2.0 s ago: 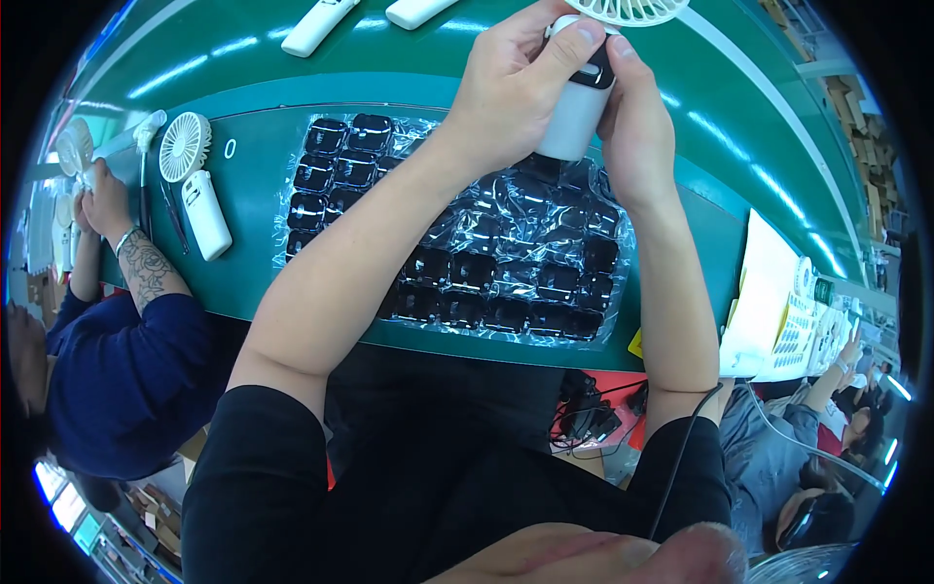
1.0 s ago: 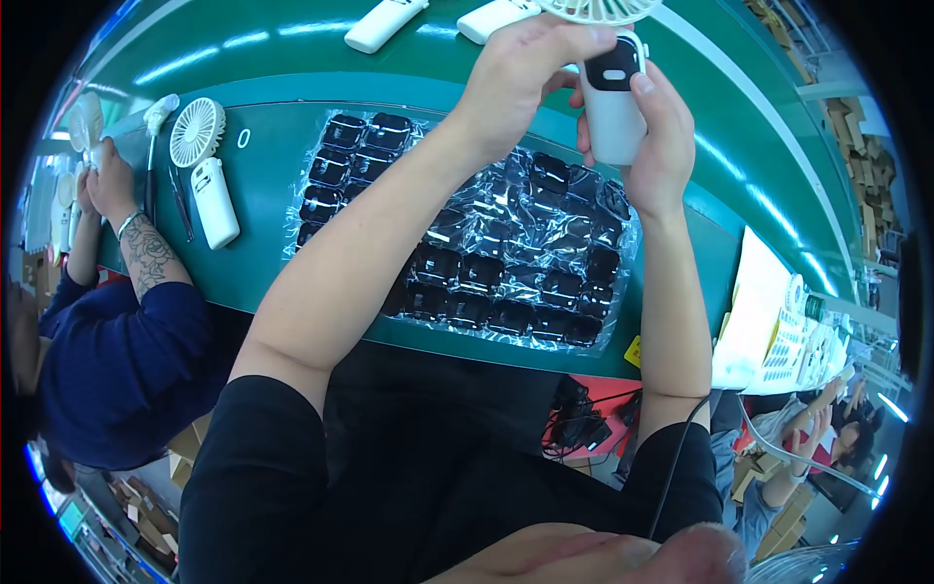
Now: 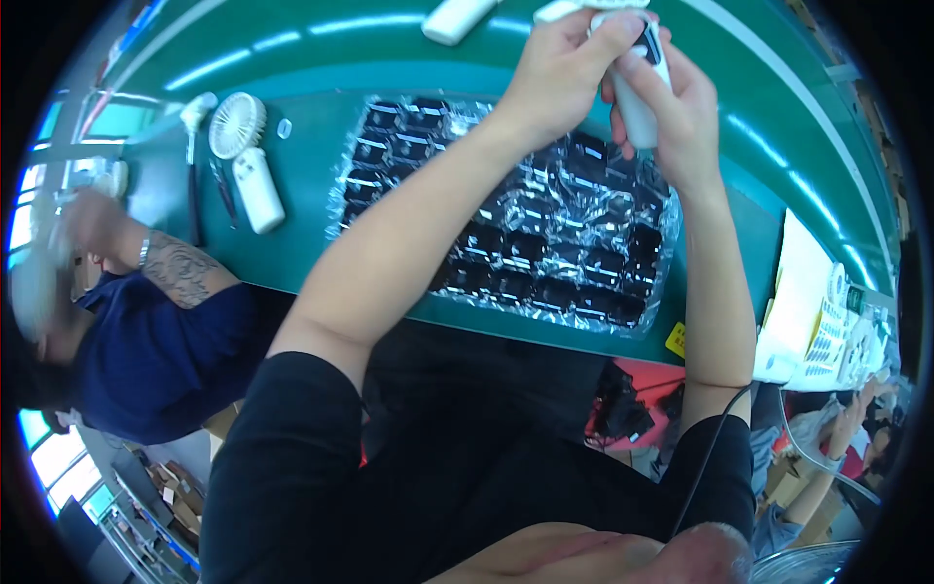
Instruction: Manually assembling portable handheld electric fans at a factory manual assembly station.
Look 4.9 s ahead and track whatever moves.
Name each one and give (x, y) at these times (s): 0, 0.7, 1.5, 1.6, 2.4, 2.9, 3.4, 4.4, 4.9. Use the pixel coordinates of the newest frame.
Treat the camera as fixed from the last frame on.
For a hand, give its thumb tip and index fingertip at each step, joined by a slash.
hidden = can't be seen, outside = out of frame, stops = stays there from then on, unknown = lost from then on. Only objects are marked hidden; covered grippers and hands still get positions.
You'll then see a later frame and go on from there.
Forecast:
white handheld fan: (628, 51) (618, 34) (795, 265) (801, 269) (806, 269) (806, 269) (806, 269) hidden hidden
black faceplate cover: (644, 41) (646, 60) (797, 274) (798, 279) (803, 286) (803, 286) (803, 286) hidden hidden
white handheld fan: (555, 10) (555, 10) (555, 10) (555, 10) (625, 99) (604, 86) (523, 164) (528, 148) (537, 204)
black faceplate cover: hidden hidden hidden hidden hidden (594, 141) (584, 125) (668, 137) (612, 212)
left hand: (638, 33)/(654, 46) (627, 19)/(650, 45) (658, 126)/(653, 127) (658, 135)/(650, 131) (629, 39)/(642, 59) outside (530, 143)/(543, 135) (529, 124)/(539, 111) (604, 204)/(580, 146)
right hand: (637, 52)/(610, 66) (616, 62)/(610, 76) (796, 264)/(791, 276) (793, 270)/(799, 284) (660, 78)/(650, 82) (584, 145)/(593, 120) (575, 130)/(586, 119) (691, 133)/(670, 114) (643, 231)/(635, 196)

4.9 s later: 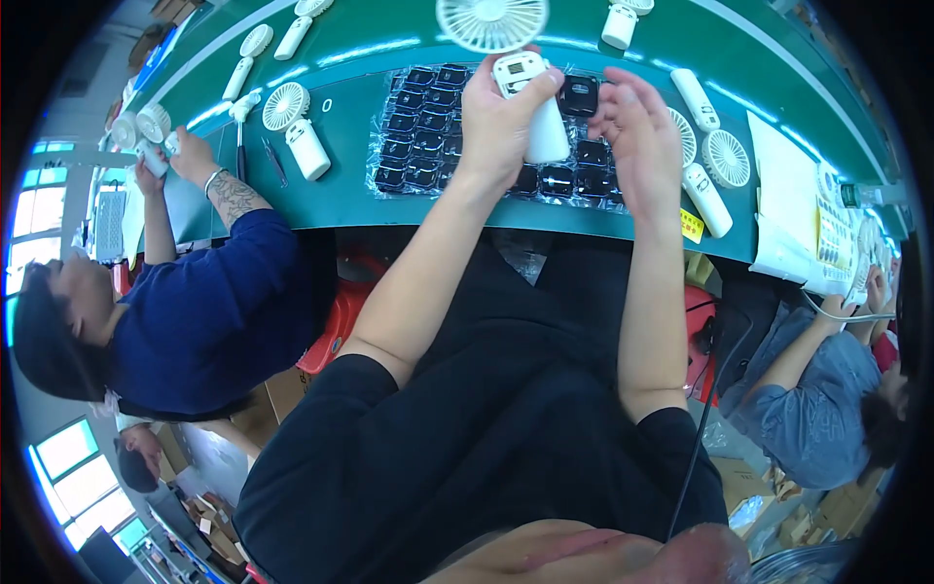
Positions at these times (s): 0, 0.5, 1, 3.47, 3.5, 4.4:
white handheld fan: (517, 70) (533, 100) (556, 99) (600, 168) (598, 167) (633, 159)
black faceplate cover: (579, 95) (589, 111) (612, 133) (602, 173) (599, 170) (634, 181)
left hand: (566, 80)/(544, 58) (574, 114)/(551, 84) (594, 143)/(567, 74) (606, 154)/(617, 147) (610, 152)/(621, 145) (612, 146)/(629, 144)
right hand: (603, 98)/(593, 84) (605, 127)/(606, 114) (631, 129)/(626, 122) (615, 177)/(587, 173) (619, 177)/(590, 172) (620, 189)/(618, 179)

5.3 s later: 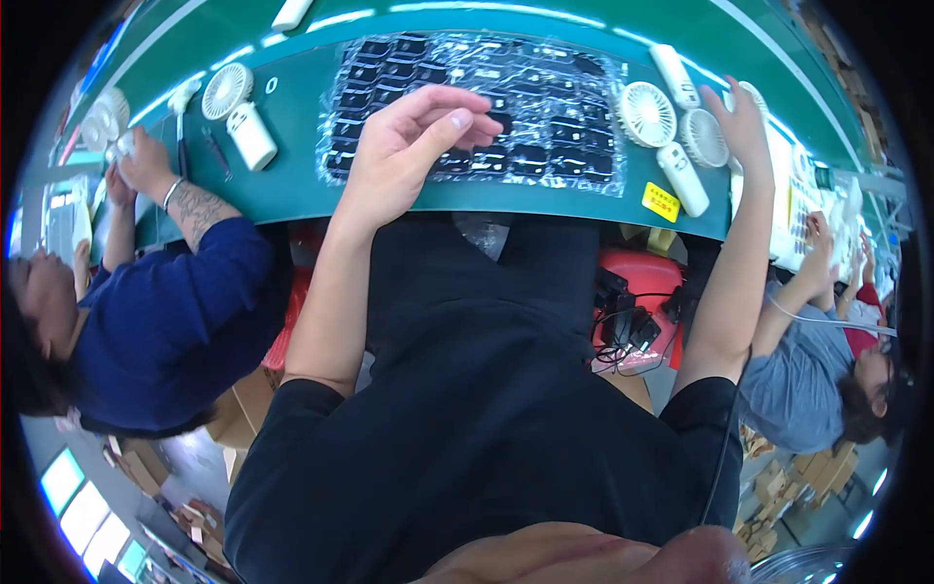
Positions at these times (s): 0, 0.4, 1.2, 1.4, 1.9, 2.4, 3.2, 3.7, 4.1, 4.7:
white handheld fan: (690, 107) (635, 57) (440, 53) (446, 53) (516, 42) (544, 72) (551, 106) (524, 105) (555, 126) (583, 131)
black faceplate cover: hidden hidden (517, 124) (522, 130) (573, 73) (559, 91) (550, 127) (530, 106) (544, 111) (567, 130)
left hand: (464, 111)/(490, 105) (447, 88)/(475, 80) (465, 50)/(472, 39) (466, 48)/(472, 38) (535, 82)/(517, 30) (558, 87)/(549, 53) (543, 108)/(557, 60) (531, 88)/(546, 63) (564, 86)/(571, 80) (565, 104)/(575, 94)
right hand: (716, 95)/(740, 88) (663, 88)/(651, 35) (510, 132)/(499, 109) (515, 135)/(510, 116) (579, 79)/(588, 59) (568, 92)/(583, 83) (584, 110)/(541, 82) (546, 118)/(519, 100) (571, 122)/(546, 105) (560, 147)/(547, 126)

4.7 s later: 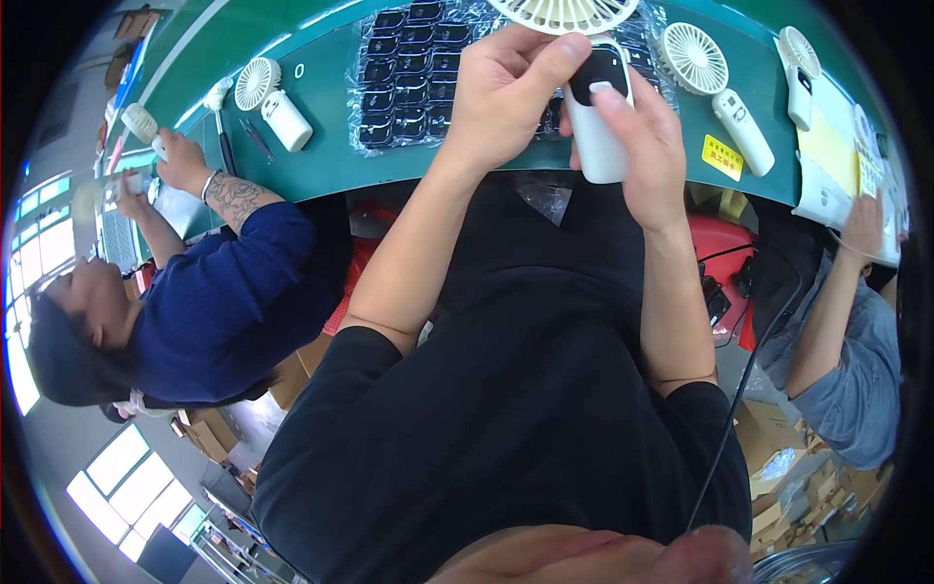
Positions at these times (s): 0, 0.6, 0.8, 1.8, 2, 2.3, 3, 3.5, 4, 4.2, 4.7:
white handheld fan: (591, 66) (585, 78) (588, 77) (811, 72) (805, 79) (805, 79) hidden hidden hidden hidden hidden
black faceplate cover: (598, 76) (590, 87) (593, 87) (808, 96) (816, 113) hidden hidden hidden hidden hidden hidden
white handheld fan: hidden hidden hidden outside outside outside (434, 12) (428, 22) (412, 25) (419, 13) (514, 8)
black faceplate cover: hidden hidden hidden hidden hidden hidden hidden (503, 80) (519, 88) (541, 68) (526, 25)
left hand: (584, 45)/(597, 35) (606, 49)/(619, 51) (614, 60)/(619, 43) (303, 349)/(775, 148) (152, 397)/(180, 295) (331, 360)/(656, 96) outside outside outside outside (500, 10)/outside
right hand: (589, 94)/(575, 74) (608, 104)/(579, 86) (607, 98)/(575, 81) (799, 97)/(807, 115) (818, 98)/(839, 116) outside (543, 3)/outside (509, 85)/(500, 67) (504, 86)/(511, 79) (545, 59)/(550, 55) (552, 20)/(552, 9)

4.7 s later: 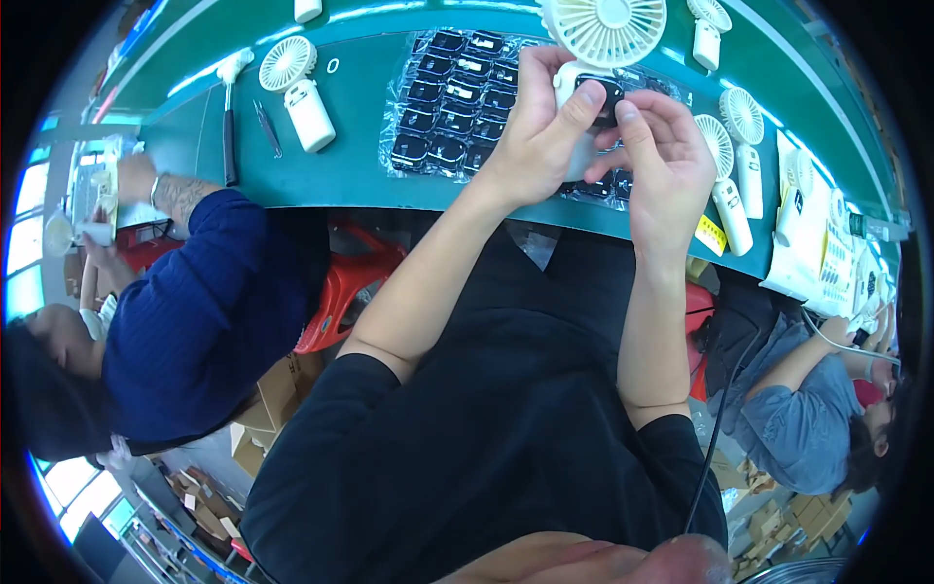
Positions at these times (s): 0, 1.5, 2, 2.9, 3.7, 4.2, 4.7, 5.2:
white handheld fan: (590, 79) (767, 305) (716, 328) (690, 327) (679, 305) (699, 303) (701, 262) (701, 227)
black faceplate cover: (601, 101) hidden (683, 304) (670, 292) (657, 276) (683, 293) (682, 277) (686, 247)
left hand: (593, 84)/(578, 62) (717, 235)/(728, 217) (671, 254)/(683, 231) (669, 252)/(673, 217) (670, 255)/(678, 226) (665, 263)/(681, 236) (656, 252)/(668, 205) (668, 259)/(682, 204)
right hand: (627, 106)/(626, 92) (738, 314)/(720, 273) (671, 282)/(667, 248) (638, 278)/(639, 245) (656, 275)/(654, 233) (653, 285)/(654, 255) (668, 284)/(658, 241) (689, 258)/(681, 230)

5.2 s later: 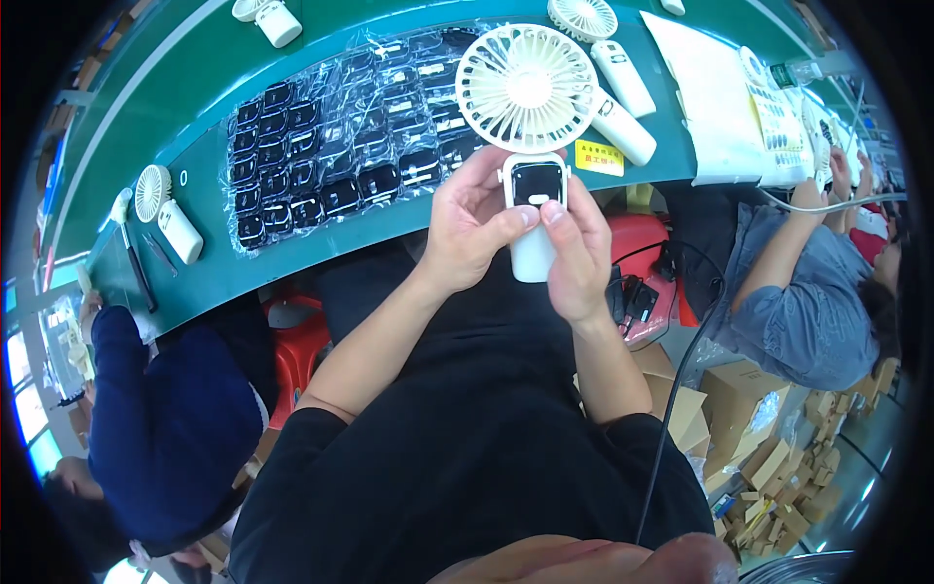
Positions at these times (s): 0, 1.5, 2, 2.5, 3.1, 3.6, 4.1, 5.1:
white handheld fan: (531, 153) (715, 70) stops
black faceplate cover: (536, 185) (724, 81) stops
white handheld fan: (269, 16) (310, 107) (308, 110) (305, 109) (359, 151) (439, 196) (452, 174) outside
black faceplate cover: hidden hidden (442, 160) (454, 104) (425, 138) (451, 164) (460, 146) hidden
left hand: (533, 209)/(531, 139) (329, 76)/(363, 58) (314, 73)/(348, 63) (307, 92)/(336, 64) (359, 130)/(366, 83) (427, 152)/(431, 114) (443, 132)/(451, 100) outside
right hand: (560, 196)/(540, 168) (464, 110)/(454, 99) (441, 165)/(423, 154) (472, 101)/(470, 77) (449, 130)/(456, 112) (494, 146)/(485, 133) (489, 122)/(452, 120) outside

